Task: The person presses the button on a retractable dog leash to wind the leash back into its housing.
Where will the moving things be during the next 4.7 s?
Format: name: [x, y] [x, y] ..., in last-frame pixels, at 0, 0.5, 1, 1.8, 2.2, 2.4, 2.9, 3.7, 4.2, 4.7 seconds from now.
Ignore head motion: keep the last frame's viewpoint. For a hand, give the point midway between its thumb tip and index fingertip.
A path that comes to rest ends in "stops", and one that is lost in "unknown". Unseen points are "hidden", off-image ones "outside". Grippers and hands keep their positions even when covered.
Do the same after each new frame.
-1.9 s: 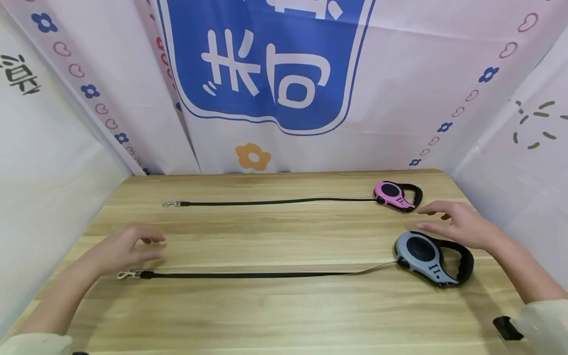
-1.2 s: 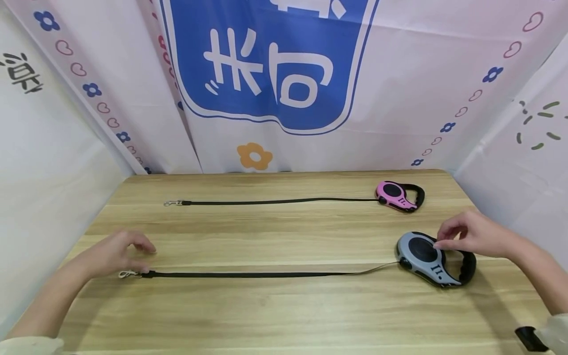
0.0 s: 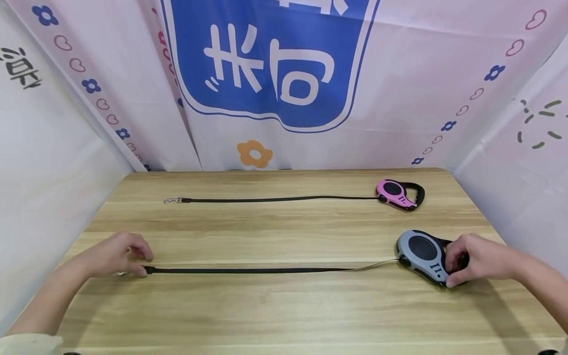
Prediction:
gray retractable dog leash: [425, 256] [425, 256] [424, 256] [426, 244] [425, 234] [424, 231] [423, 227] [430, 224] [429, 227] [433, 229]
left hand: [143, 269] [139, 271] [136, 270] [139, 256] [138, 241] [136, 237] [134, 225] [134, 217] stops
right hand: [441, 279] [444, 284] [445, 283] [447, 266] [446, 247] [444, 241] [441, 232] [446, 222] [443, 215] [443, 210]

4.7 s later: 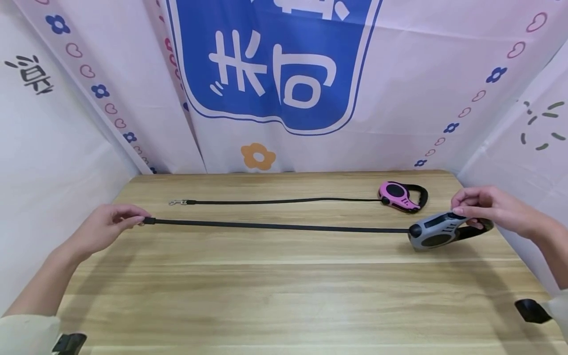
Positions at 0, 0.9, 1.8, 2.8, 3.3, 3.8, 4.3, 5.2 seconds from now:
gray retractable dog leash: [436, 230] [436, 226] [436, 217] [434, 216] [432, 215] [430, 213] [425, 214] [423, 216]
left hand: [138, 217] [135, 218] [144, 220] [148, 220] [148, 218] [154, 218] [159, 215] [160, 208]
right hand: [445, 211] [448, 204] [451, 198] [449, 198] [446, 200] [445, 198] [439, 197] [436, 196]

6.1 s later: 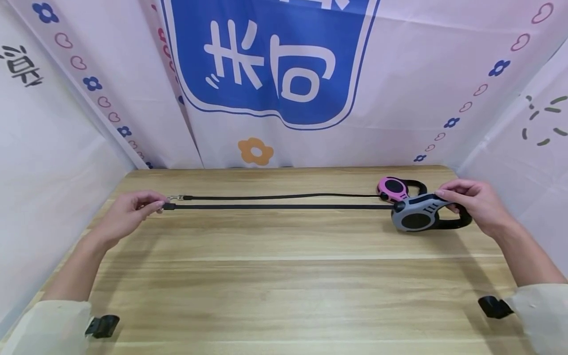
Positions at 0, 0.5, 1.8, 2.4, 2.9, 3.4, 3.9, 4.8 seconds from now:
left hand: [157, 203] [159, 203] [167, 203] [168, 207] [168, 206] [171, 207] stops

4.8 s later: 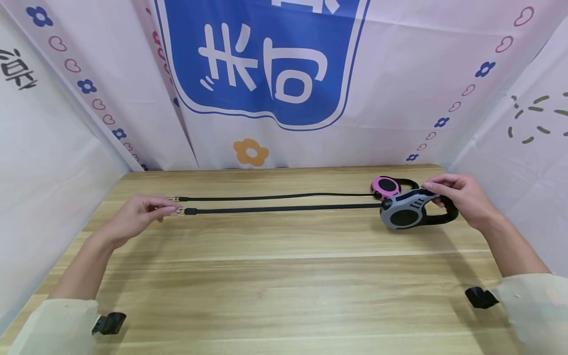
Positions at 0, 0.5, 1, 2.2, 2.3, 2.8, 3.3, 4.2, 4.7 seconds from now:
gray retractable dog leash: [406, 209] [406, 209] [403, 209] [402, 209] [402, 209] [399, 209] [397, 210] [392, 208] [389, 208]
left hand: [170, 209] [167, 210] [171, 214] [176, 216] [176, 215] [179, 215] [183, 215] [186, 209] [187, 204]
right hand: [416, 187] [417, 187] [412, 188] [412, 187] [412, 187] [409, 187] [407, 187] [400, 185] [398, 185]

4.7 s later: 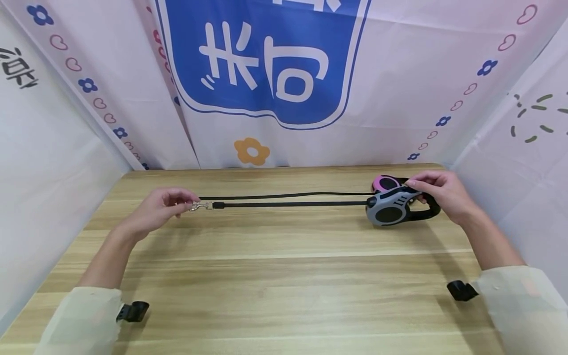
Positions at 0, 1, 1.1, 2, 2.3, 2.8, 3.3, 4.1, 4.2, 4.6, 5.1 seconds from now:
gray retractable dog leash: [390, 207] [386, 208] [386, 209] [382, 206] [381, 206] [379, 206] [377, 207] [373, 207] [373, 207] stops
left hand: [188, 203] [192, 205] [193, 205] [197, 204] [197, 204] [200, 203] [202, 203] [206, 203] stops
right hand: [399, 184] [393, 187] [393, 187] [389, 186] [388, 186] [386, 186] [383, 187] [380, 187] [380, 187] stops

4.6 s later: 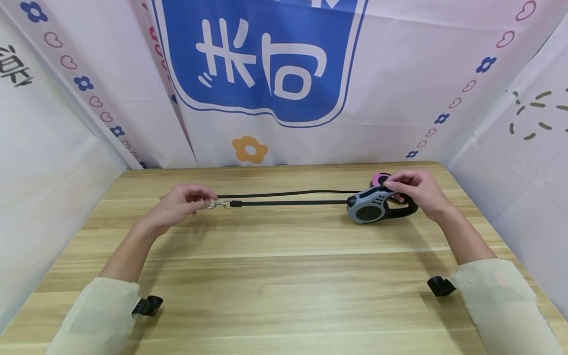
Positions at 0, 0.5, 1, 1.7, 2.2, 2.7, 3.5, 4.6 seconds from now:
gray retractable dog leash: [370, 205] [367, 205] [364, 204] [359, 204] [356, 204] [356, 202] [354, 200] [348, 201]
left hand: [205, 202] [207, 202] [208, 200] [211, 199] [212, 200] [215, 198] [221, 199] [226, 199]
right hand: [377, 185] [374, 185] [371, 185] [365, 184] [364, 185] [363, 183] [362, 182] [356, 183]

